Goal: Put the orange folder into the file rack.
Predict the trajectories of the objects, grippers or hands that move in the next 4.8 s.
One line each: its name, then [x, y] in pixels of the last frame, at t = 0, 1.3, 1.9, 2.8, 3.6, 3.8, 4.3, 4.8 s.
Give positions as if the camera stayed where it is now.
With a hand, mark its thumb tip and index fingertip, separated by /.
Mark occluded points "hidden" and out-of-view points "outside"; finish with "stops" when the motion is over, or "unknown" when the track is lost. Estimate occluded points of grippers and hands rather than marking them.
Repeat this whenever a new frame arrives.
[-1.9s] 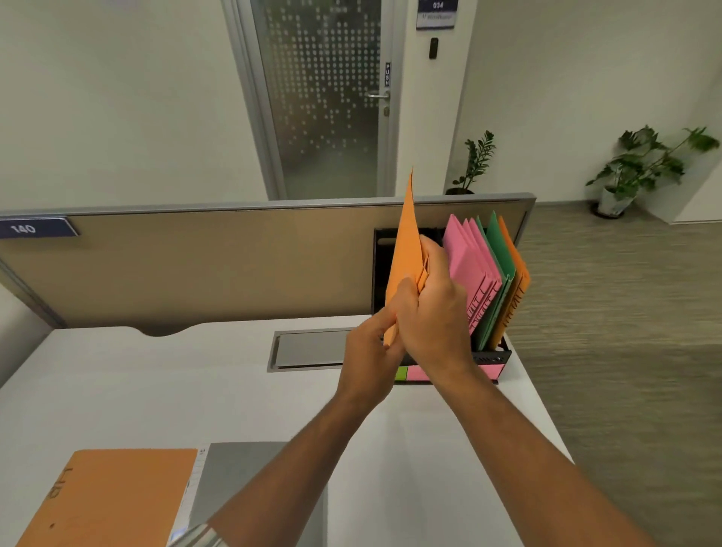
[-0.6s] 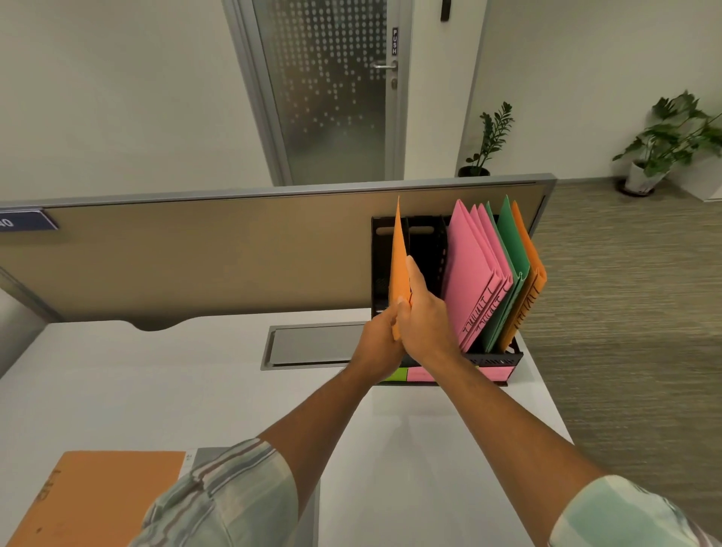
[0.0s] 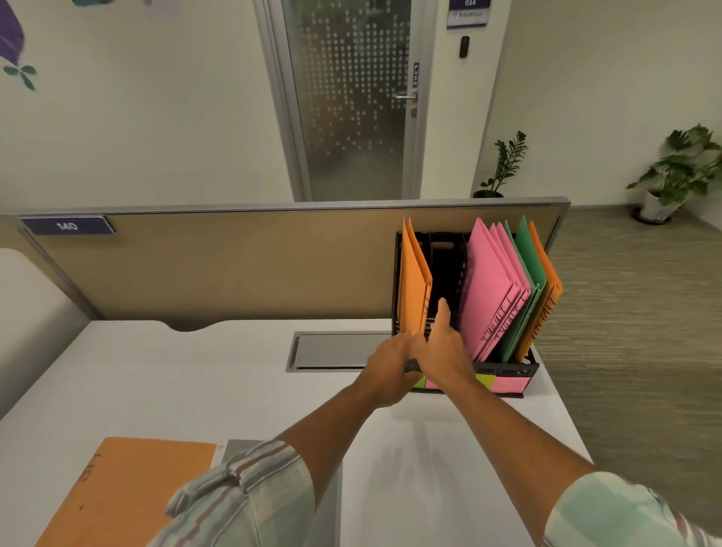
orange paper folder: [126, 496] [126, 496] outside [97, 408] [261, 313] [319, 301] [415, 259] [413, 240]
left hand: [420, 374]/[419, 342] [123, 528]/[119, 484] outside/[53, 513] [44, 382]/[57, 374] [228, 369]/[251, 349] [299, 372]/[317, 359] [416, 331]/[420, 321] [420, 303]/[418, 292]
right hand: [416, 332]/[441, 301] outside/[160, 508] outside/[154, 521] [76, 423]/[116, 392] [210, 343]/[254, 300] [288, 332]/[311, 287] [402, 290]/[435, 238] [413, 265]/[424, 229]

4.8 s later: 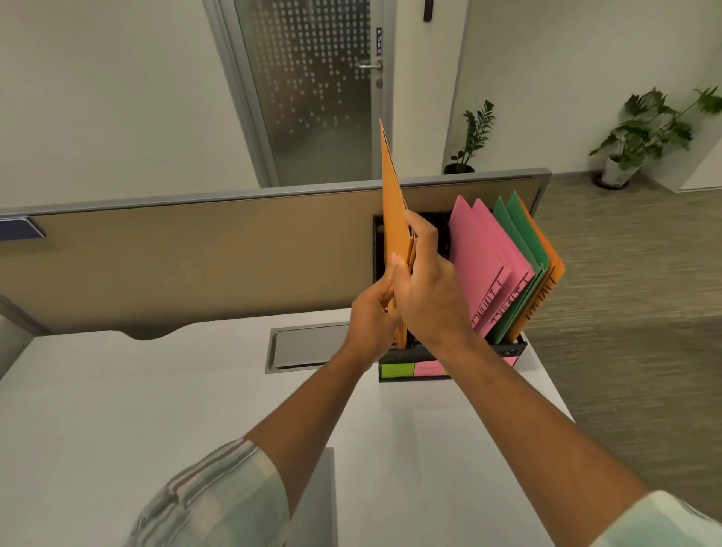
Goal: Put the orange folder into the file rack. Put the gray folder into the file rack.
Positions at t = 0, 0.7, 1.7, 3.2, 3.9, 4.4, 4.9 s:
orange paper folder: [395, 226] [388, 257] [390, 275] stops
gray folder with white spine: [314, 508] [314, 508] [314, 508] outside [347, 497] [416, 372] [471, 285]
left hand: [408, 295]/[404, 283] [402, 315]/[400, 300] [350, 400]/[339, 360] outside [287, 520]/[279, 502] [404, 482]/[385, 445] [521, 395]/[483, 341]
right hand: [399, 256]/[410, 215] [392, 284]/[391, 266] [361, 397]/[378, 348] outside [257, 487]/[321, 438] [348, 406]/[435, 353] [466, 315]/[512, 264]

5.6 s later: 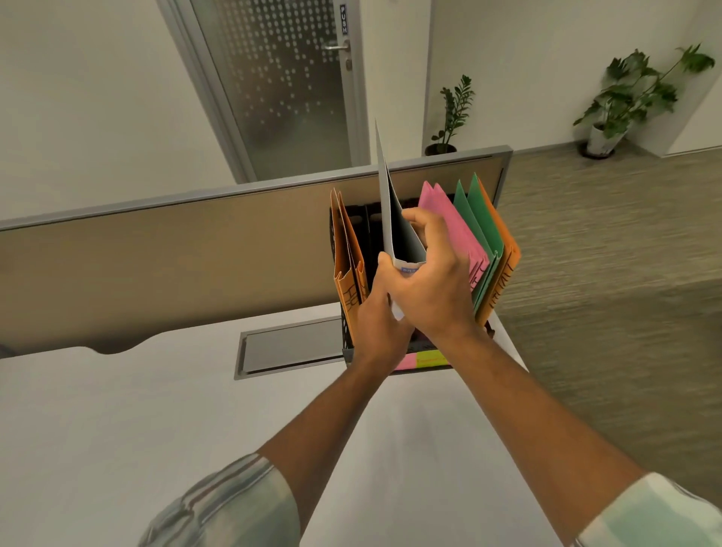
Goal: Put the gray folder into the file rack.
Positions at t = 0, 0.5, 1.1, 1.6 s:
gray folder with white spine: [398, 239] [382, 245] [384, 262] [387, 278]
left hand: [423, 297]/[399, 272] [380, 296]/[381, 282] [408, 326]/[393, 302] [391, 358]/[371, 312]
right hand: [384, 251]/[408, 214] [371, 264]/[392, 225] [379, 289]/[401, 247] [387, 318]/[419, 275]

